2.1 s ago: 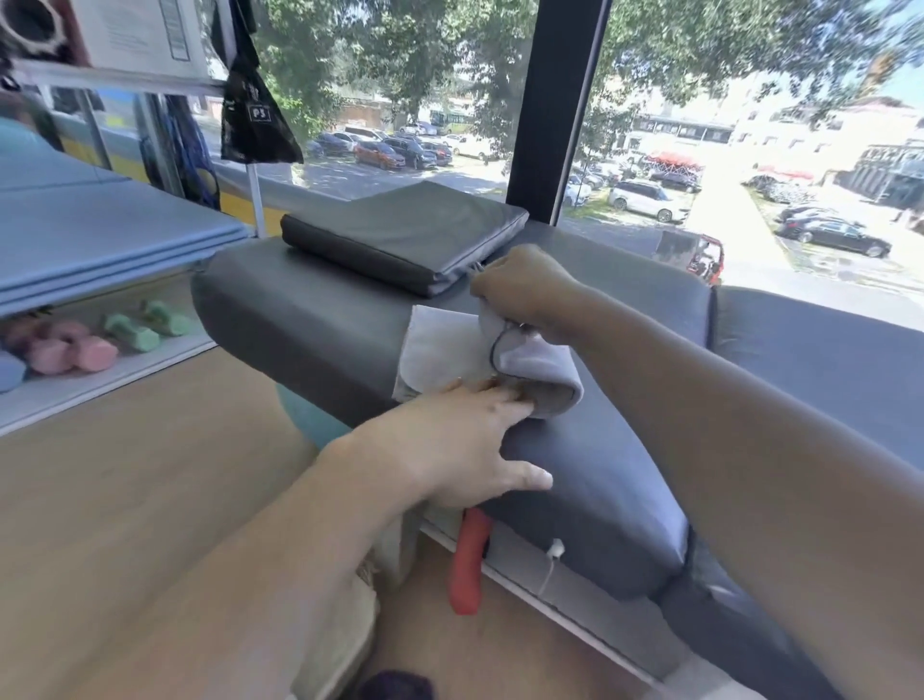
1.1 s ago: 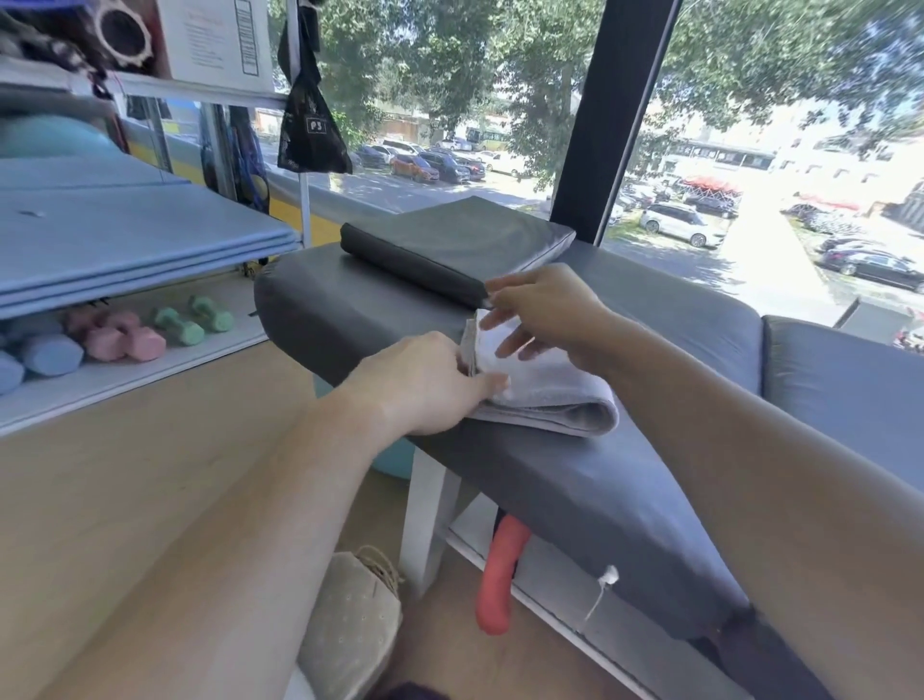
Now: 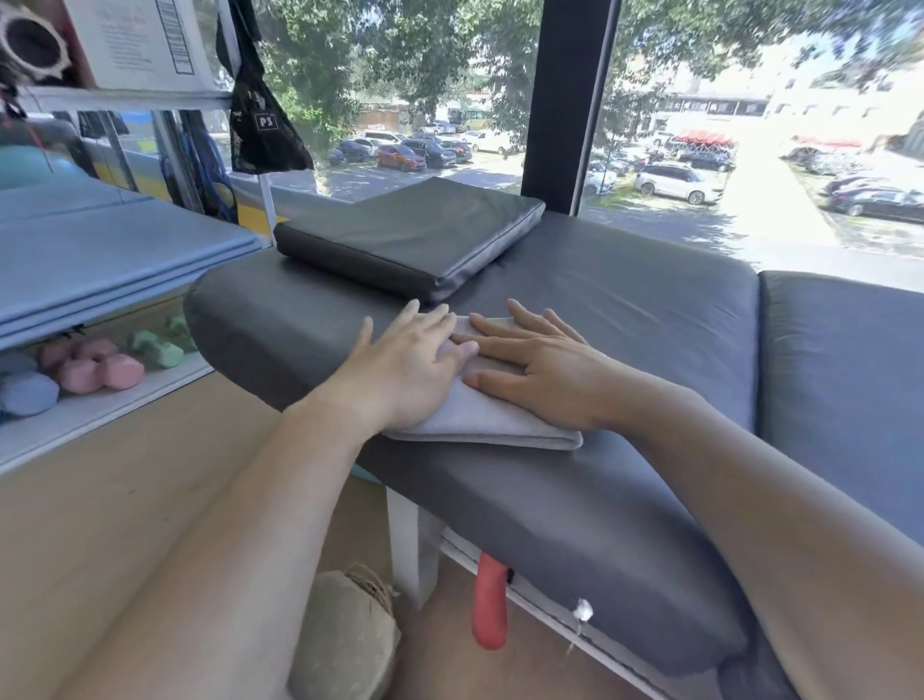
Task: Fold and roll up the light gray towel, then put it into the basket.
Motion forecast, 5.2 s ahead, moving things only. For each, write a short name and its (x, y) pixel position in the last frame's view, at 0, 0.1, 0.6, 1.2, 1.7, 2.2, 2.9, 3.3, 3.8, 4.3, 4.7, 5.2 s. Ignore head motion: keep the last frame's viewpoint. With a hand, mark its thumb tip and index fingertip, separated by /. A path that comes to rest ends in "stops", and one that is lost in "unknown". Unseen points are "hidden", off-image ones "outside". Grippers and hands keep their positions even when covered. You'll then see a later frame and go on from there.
light gray towel: (484, 404) (478, 394) (481, 381) (488, 384) (489, 381) (493, 380) (520, 353) (557, 391) (517, 371) (508, 368) (514, 396) (514, 410)
left hand: (465, 338)/(455, 308) (467, 346)/(438, 309) (439, 339)/(412, 311) (473, 327)/(486, 301) (459, 347)/(458, 314) (459, 353)/(456, 314) (478, 306)/(442, 265) (530, 325)/(536, 325) (482, 334)/(485, 322) (446, 371)/(441, 336) (444, 376)/(456, 365) (414, 392)/(463, 399)
right hand: (467, 370)/(449, 332) (466, 372)/(453, 329) (487, 339)/(524, 286) (477, 372)/(506, 320) (511, 331)/(511, 289) (517, 345)/(538, 311) (547, 335)/(584, 260) (612, 332)/(569, 238) (563, 363)/(540, 337) (557, 376)/(544, 331) (574, 385)/(581, 378) (579, 412)/(580, 410)

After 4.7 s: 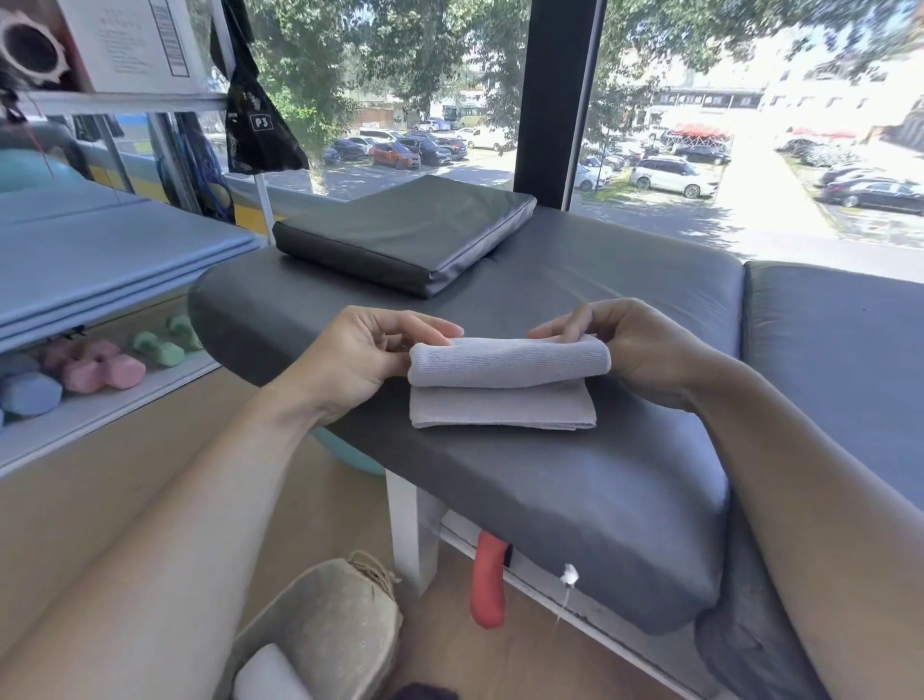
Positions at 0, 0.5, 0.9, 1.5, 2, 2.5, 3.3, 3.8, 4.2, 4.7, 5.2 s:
light gray towel: (504, 380) (503, 392) (517, 388) (469, 399) (462, 402) (504, 397) (501, 391) (489, 380) (496, 384) (501, 386) (504, 384)
left hand: (438, 362)/(448, 351) (409, 378)/(455, 382) (489, 355)/(458, 371) (447, 360)/(458, 339) (444, 363)/(461, 338) (470, 401)/(447, 330) (478, 414)/(448, 395) (480, 430)/(457, 368) (475, 424)/(467, 364) (482, 410)/(465, 356) (479, 429)/(452, 372)
right hand: (561, 369)/(566, 360) (564, 393)/(563, 389) (598, 334)/(549, 367) (480, 377)/(477, 329) (458, 381)/(452, 329) (530, 416)/(521, 350) (527, 423)/(556, 393) (503, 432)/(492, 330) (511, 426)/(511, 353) (538, 427)/(533, 360) (544, 430)/(533, 372)

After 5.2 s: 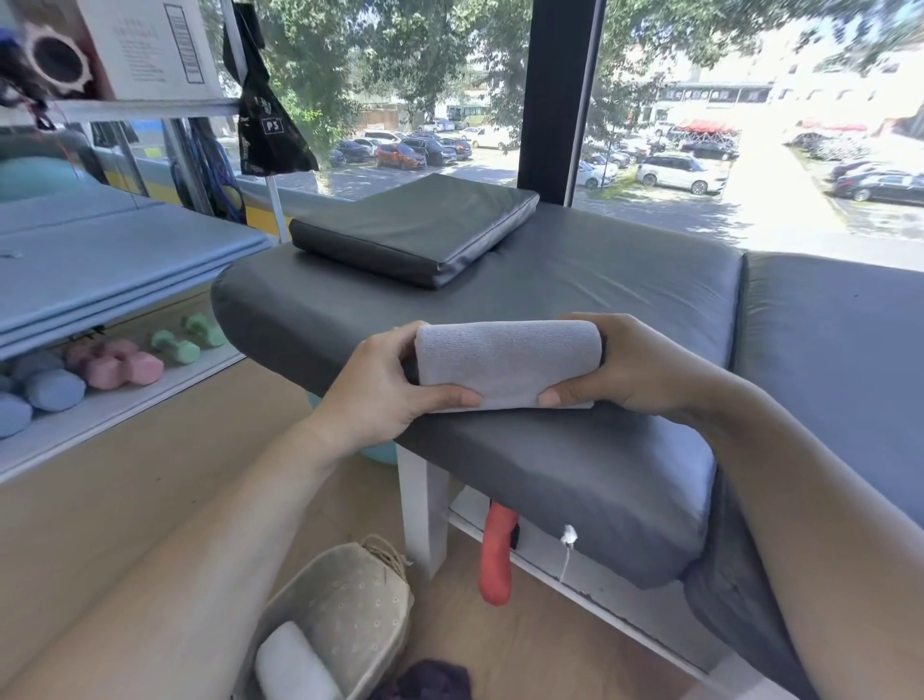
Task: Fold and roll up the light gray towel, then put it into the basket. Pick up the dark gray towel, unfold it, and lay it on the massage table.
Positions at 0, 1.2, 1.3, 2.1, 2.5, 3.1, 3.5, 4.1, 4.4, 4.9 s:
light gray towel: (508, 364) (306, 522) (277, 530) (309, 619) (318, 617) (333, 635) (317, 630) (311, 630) (315, 640) (315, 640)
dark purplish-gray towel: (426, 681) (426, 681) (426, 681) (426, 681) (426, 681) (426, 681) (426, 681) (426, 681) (426, 681) outside
left hand: (485, 403)/(460, 353) (330, 512)/(335, 438) (305, 525)/(313, 455) (270, 549)/(258, 522) (274, 540)/(264, 520) (289, 537)/(279, 516) (294, 540)/(284, 518) (299, 543)/(291, 519) (302, 540)/(299, 512) (335, 600)/(344, 546)
right hand: (546, 405)/(535, 353) (288, 492)/(295, 429) (282, 515)/(290, 419) (314, 616)/(333, 607) (333, 604)/(337, 612) (356, 620)/(360, 619) (317, 672)/(337, 601) (320, 670)/(330, 608) (333, 661)/(346, 657) outside

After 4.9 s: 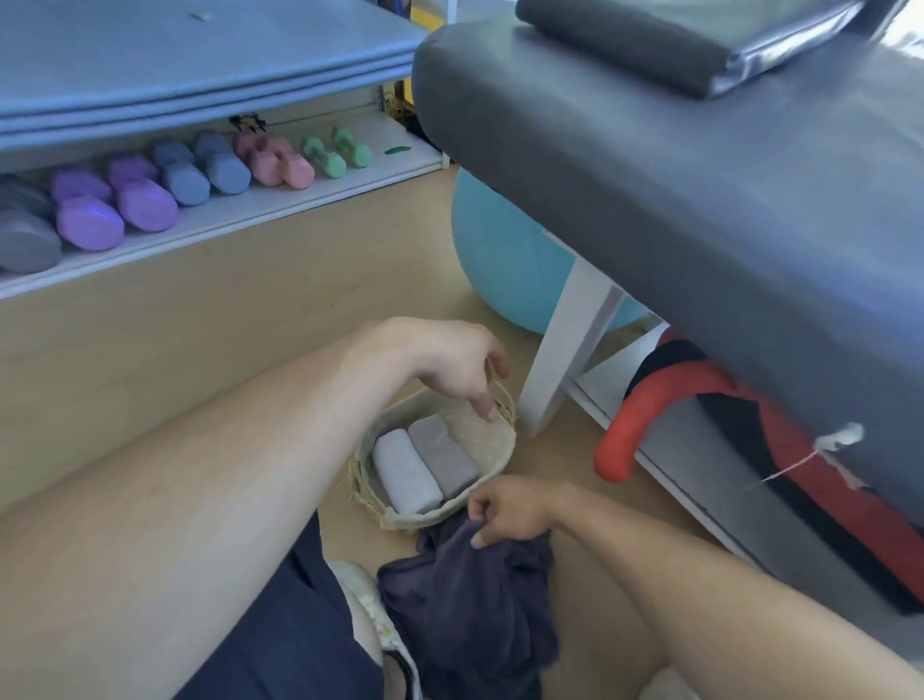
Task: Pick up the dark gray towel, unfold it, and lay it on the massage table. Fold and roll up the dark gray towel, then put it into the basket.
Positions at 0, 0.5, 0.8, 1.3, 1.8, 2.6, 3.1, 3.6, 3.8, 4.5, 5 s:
dark purplish-gray towel: (474, 606) (568, 560) (636, 457) outside outside outside outside outside outside outside outside
left hand: (498, 415)/(504, 372) (599, 408)/(532, 400) (665, 178)/(570, 211) (660, 77)/(674, 93) (774, 23)/(783, 42) outside outside outside outside unknown
right hand: (475, 543)/(478, 524) (551, 354)/(565, 364) (724, 372)/(685, 367) outside unknown

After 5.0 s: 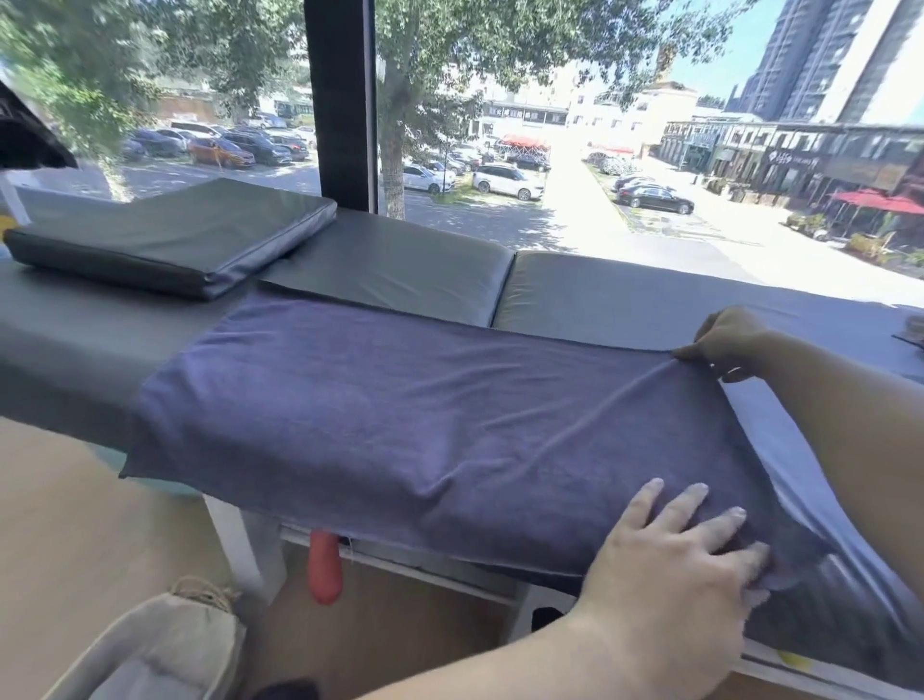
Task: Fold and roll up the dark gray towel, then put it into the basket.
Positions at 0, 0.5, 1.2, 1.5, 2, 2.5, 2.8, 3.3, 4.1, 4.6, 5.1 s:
dark purplish-gray towel: (462, 430) (481, 446) (477, 439) (482, 448) (449, 424) (455, 412) (393, 398) (352, 391) (325, 411) stops
left hand: (763, 622)/(762, 589) (307, 312)/(280, 292) (292, 281)/(292, 264) (369, 276)/(354, 247) (773, 594)/(775, 499) (756, 467)/(763, 481) (508, 397)/(498, 440) (182, 369)/(157, 436) (127, 400)/(139, 434) (160, 411)/(138, 437) (141, 398)/(140, 409)
right hand: (673, 357)/(701, 363) (575, 339)/(586, 339) (583, 337)/(603, 344) (606, 342)/(625, 345) (664, 354)/(711, 378) (680, 315)/(698, 330) (567, 235)/(567, 241) (353, 211)/(361, 218) (276, 278)/(294, 272) (286, 285)/(294, 280) (279, 279)/(271, 278)

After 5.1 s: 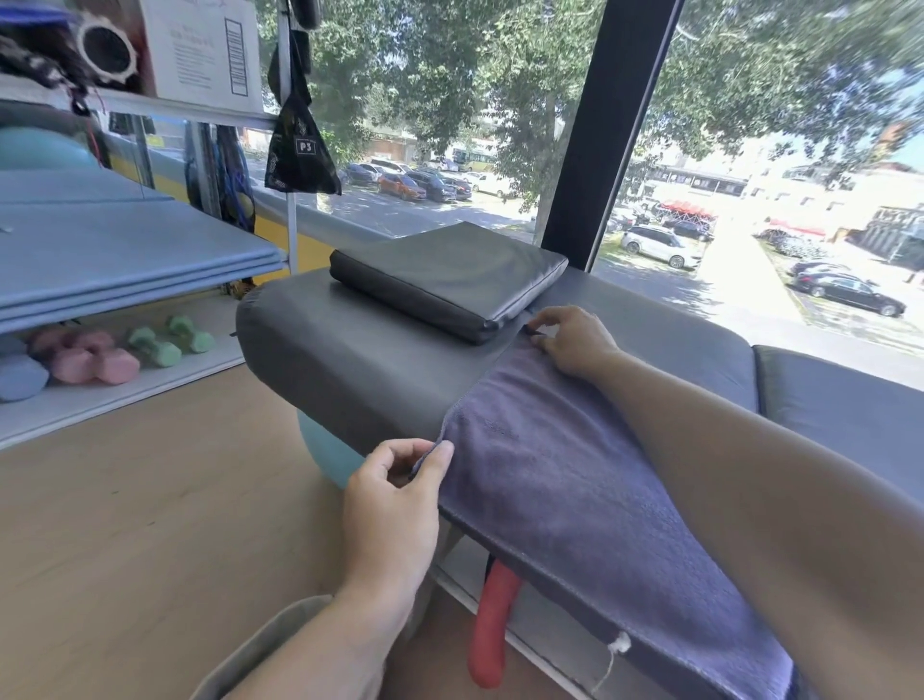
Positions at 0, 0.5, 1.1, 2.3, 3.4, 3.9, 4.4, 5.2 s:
dark purplish-gray towel: (585, 498) (588, 491) (595, 505) (579, 505) (549, 471) (602, 452) (594, 484) (582, 495)
left hand: (443, 441)/(441, 452) (448, 416)/(445, 436) (461, 449)/(468, 458) (415, 432)/(418, 471) (348, 358)/(342, 370) (478, 361)/(426, 337) (471, 474)/(463, 440) (472, 436)/(483, 429)
right hand: (534, 334)/(526, 331) (550, 308)/(547, 316) (538, 331)/(541, 336) (527, 330)/(540, 347) (620, 334)/(627, 348) (740, 262)/(741, 280) (682, 371)/(709, 353) (630, 383)/(634, 361)

